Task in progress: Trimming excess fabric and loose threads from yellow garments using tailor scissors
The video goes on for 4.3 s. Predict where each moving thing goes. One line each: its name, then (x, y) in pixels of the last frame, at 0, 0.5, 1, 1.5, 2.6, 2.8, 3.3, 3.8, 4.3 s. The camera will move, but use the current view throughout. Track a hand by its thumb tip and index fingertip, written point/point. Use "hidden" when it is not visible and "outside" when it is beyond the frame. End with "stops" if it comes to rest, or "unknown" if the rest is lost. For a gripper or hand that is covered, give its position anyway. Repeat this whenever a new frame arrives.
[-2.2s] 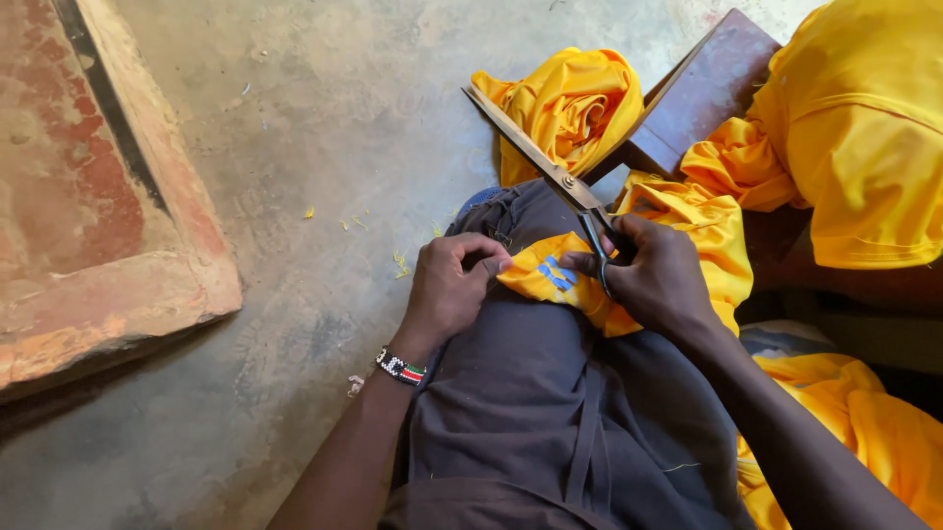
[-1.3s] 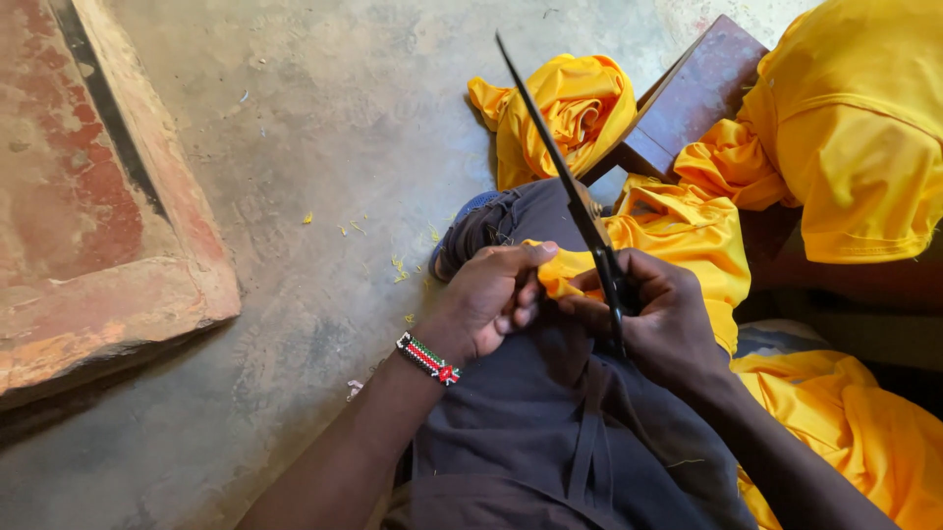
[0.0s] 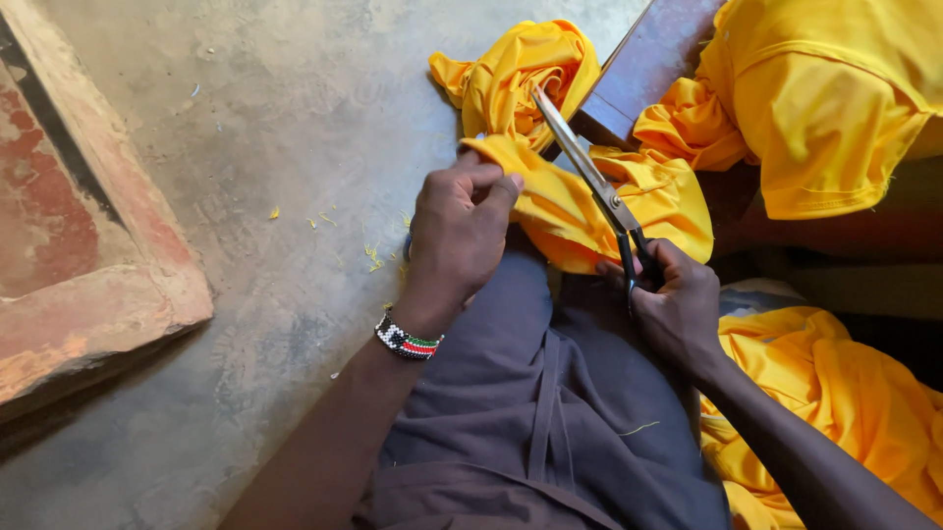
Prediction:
black-handled tailor scissors: (614, 202) (615, 214) (699, 286) (701, 294) (665, 270) (664, 270) (654, 267) stops
yellow shirt with blue and grey trim: (611, 209) (603, 212) (642, 204) (644, 197) (639, 196) stops
left hand: (512, 181)/(523, 201) (560, 252)/(536, 198) (625, 239)/(596, 174) (626, 237)/(598, 185) (617, 240)/(593, 191) (604, 223)/(597, 182) (598, 246)/(576, 199) (601, 222)/(596, 182) (615, 241)/(593, 180)
right hand: (610, 269)/(633, 270) (611, 280)/(641, 281) (686, 354)/(744, 362) (693, 357)/(750, 361) (654, 351)/(726, 337) (654, 353)/(726, 341) (640, 354)/(707, 331) (644, 347)/(710, 337) (635, 358)/(709, 336)

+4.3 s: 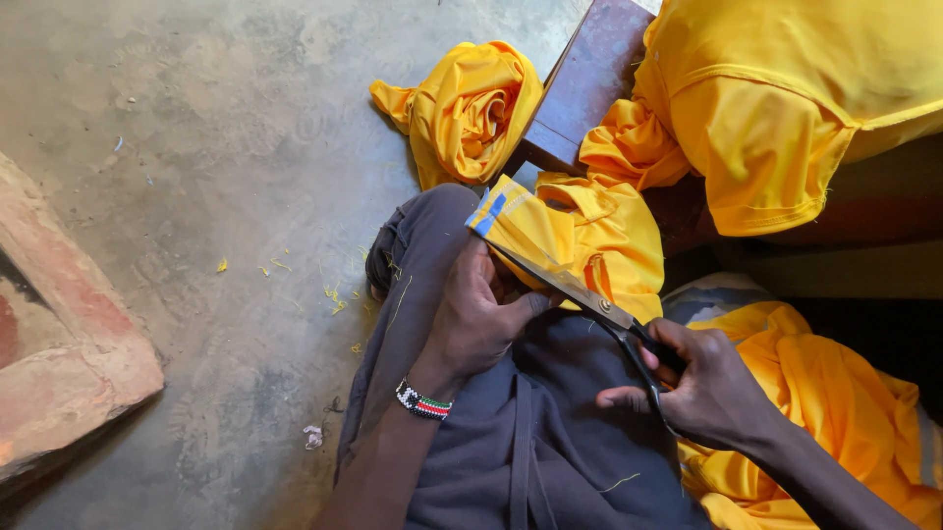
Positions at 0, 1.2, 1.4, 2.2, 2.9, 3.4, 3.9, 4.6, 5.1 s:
black-handled tailor scissors: (604, 306) (614, 314) (609, 306) (609, 310) (636, 241) (677, 271) (729, 320) (739, 326) (746, 309)
yellow shirt with blue and grey trim: (581, 240) (586, 246) (588, 243) (591, 248) (555, 252) (609, 274) (628, 324) stops
left hand: (563, 294)/(534, 229) (547, 287)/(527, 251) (555, 294)/(518, 267) (565, 301)/(535, 251) (408, 249)/(377, 207) (552, 335)/(565, 315) (598, 267)/(606, 255) (597, 268)/(598, 273) (591, 271)/(593, 278)
right hand: (600, 405)/(671, 374) (608, 410)/(680, 380) (599, 403)/(674, 374) (602, 409)/(674, 383) (632, 325)/(671, 309) (663, 349)/(687, 347) (736, 387)/(760, 400) (782, 406)/(832, 393) (790, 392)/(866, 361)

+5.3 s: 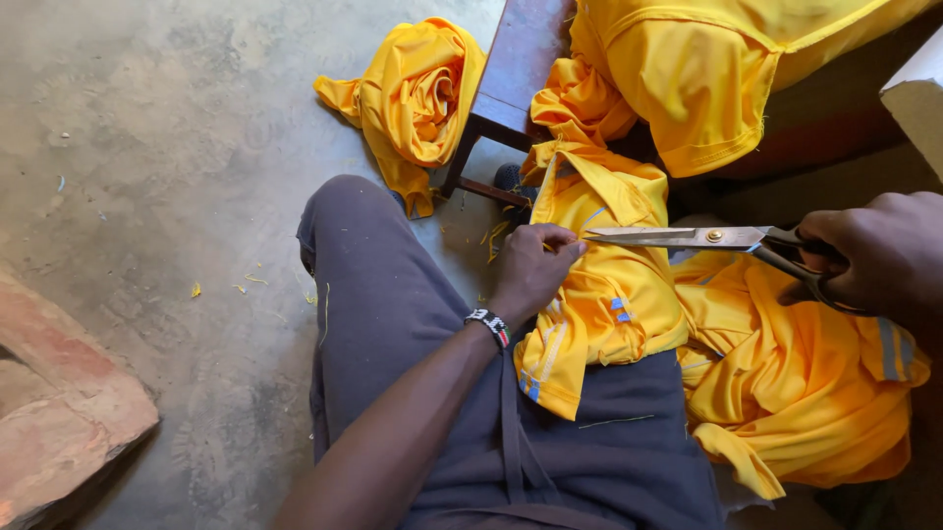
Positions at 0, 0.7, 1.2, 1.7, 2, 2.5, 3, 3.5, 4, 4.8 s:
black-handled tailor scissors: (715, 237) (706, 230) (677, 238) (705, 237) (712, 230) (704, 236) (701, 243) (707, 248) (722, 233) (734, 216)
yellow shirt with blue and grey trim: (604, 277) (609, 276) (622, 281) (625, 281) (627, 280) (627, 281) (631, 282) (630, 285) stops
left hand: (584, 243)/(578, 245) (572, 234)/(574, 243) (573, 242)/(575, 248) (573, 235)/(576, 241) (570, 231)/(571, 235) (577, 229)/(577, 234) (582, 230)/(583, 236) (588, 236)/(590, 241) (576, 222)/(578, 233) (540, 259)/(540, 230)
right hand: (772, 303)/(839, 261) (763, 295)/(825, 253) (770, 271)/(787, 259) (762, 299)/(823, 259) (764, 299)/(832, 259) (760, 298)/(832, 253) (757, 300)/(790, 285) (750, 309)/(800, 278) (775, 298)/(846, 263) (778, 282)/(813, 273)

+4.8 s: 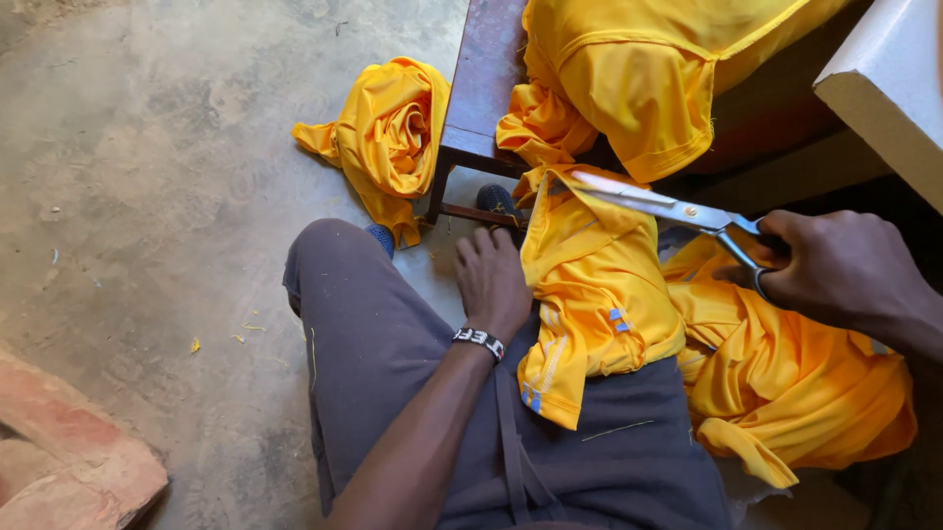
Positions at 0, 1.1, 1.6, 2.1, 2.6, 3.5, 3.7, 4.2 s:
black-handled tailor scissors: (690, 212) (706, 258) (716, 252) (686, 247) (685, 241) (622, 191) (617, 198) (489, 248)
yellow shirt with blue and grey trim: (597, 287) (596, 296) (602, 296) (602, 293) (607, 296) (589, 283) (585, 282) (501, 277)
left hand: (515, 275)/(510, 247) (576, 217)/(576, 221) (570, 219)/(574, 227) (560, 211)/(565, 217) (565, 205)/(569, 216) (547, 252)/(545, 209) (549, 260)/(544, 188) (398, 329)/(368, 242)
right hand: (739, 271)/(772, 258) (738, 322)/(799, 312) (742, 325)/(804, 305) (733, 304)/(777, 284) (740, 304)/(772, 278) (619, 263)/(646, 262) (621, 266)/(636, 265) (508, 322)/(530, 324)

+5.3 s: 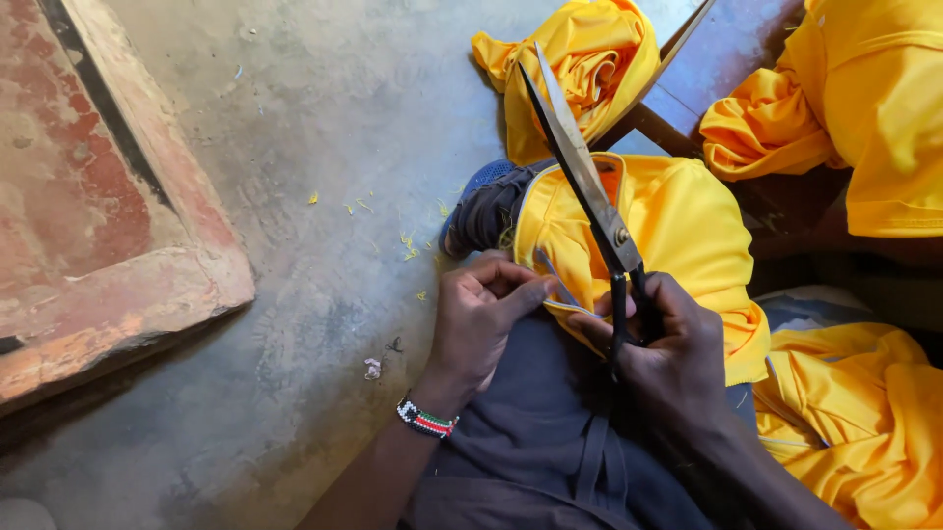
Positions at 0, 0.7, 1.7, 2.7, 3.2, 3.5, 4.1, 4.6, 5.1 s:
black-handled tailor scissors: (619, 237) (605, 234) (661, 201) (678, 257) (659, 250) (683, 226) (691, 84) (846, 290) (834, 290)
yellow shirt with blue and grey trim: (648, 258) (648, 262) (643, 280) (648, 262) (646, 266) (652, 268) (688, 274) (727, 290) (743, 286)
left hand: (549, 284)/(541, 274) (541, 286)/(533, 277) (549, 218)/(560, 191) (517, 206)/(522, 213) (506, 204)/(513, 209) (440, 179)/(431, 166) (605, 259)/(589, 243) (644, 299)/(660, 274) (843, 328)/(824, 284)
right hand: (567, 318)/(601, 310) (561, 301)/(592, 290) (671, 296)/(722, 290) (740, 331)/(786, 309) (733, 317)/(763, 289) (741, 280)/(782, 271) (713, 168)/(734, 153) (809, 367)/(832, 356) (787, 356)/(820, 352)

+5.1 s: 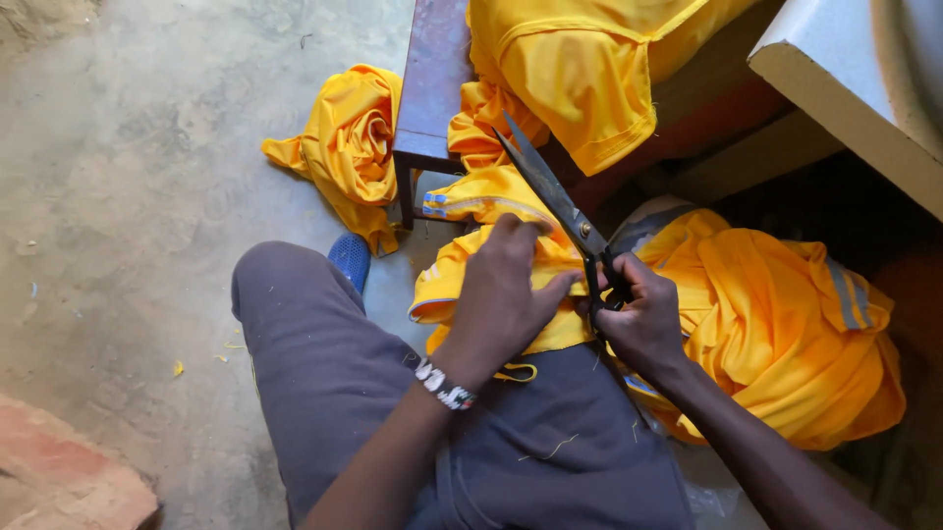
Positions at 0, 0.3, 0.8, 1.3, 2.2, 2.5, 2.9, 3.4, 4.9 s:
black-handled tailor scissors: (584, 231) (589, 224) (618, 258) (650, 306) (618, 291) (612, 294) (614, 288) (627, 293) (642, 291)
yellow shirt with blue and grey trim: (523, 262) (518, 258) (525, 264) (529, 268) (525, 269) (521, 269) (522, 269) (547, 261) (547, 261)
left hand: (573, 270)/(549, 241) (557, 259)/(556, 258) (523, 241)/(522, 247) (538, 241)/(528, 253) (533, 242)/(524, 240) (521, 239)/(514, 240) (511, 233)/(503, 234) (435, 211)/(428, 235) (460, 221)/(466, 212)
right hand: (586, 299)/(600, 284) (599, 298)/(606, 283) (621, 322)/(652, 311) (669, 371)/(711, 349) (635, 360)/(685, 341) (639, 359)/(678, 342) (659, 343)/(685, 339) (639, 366)/(692, 352) (656, 353)/(702, 353)

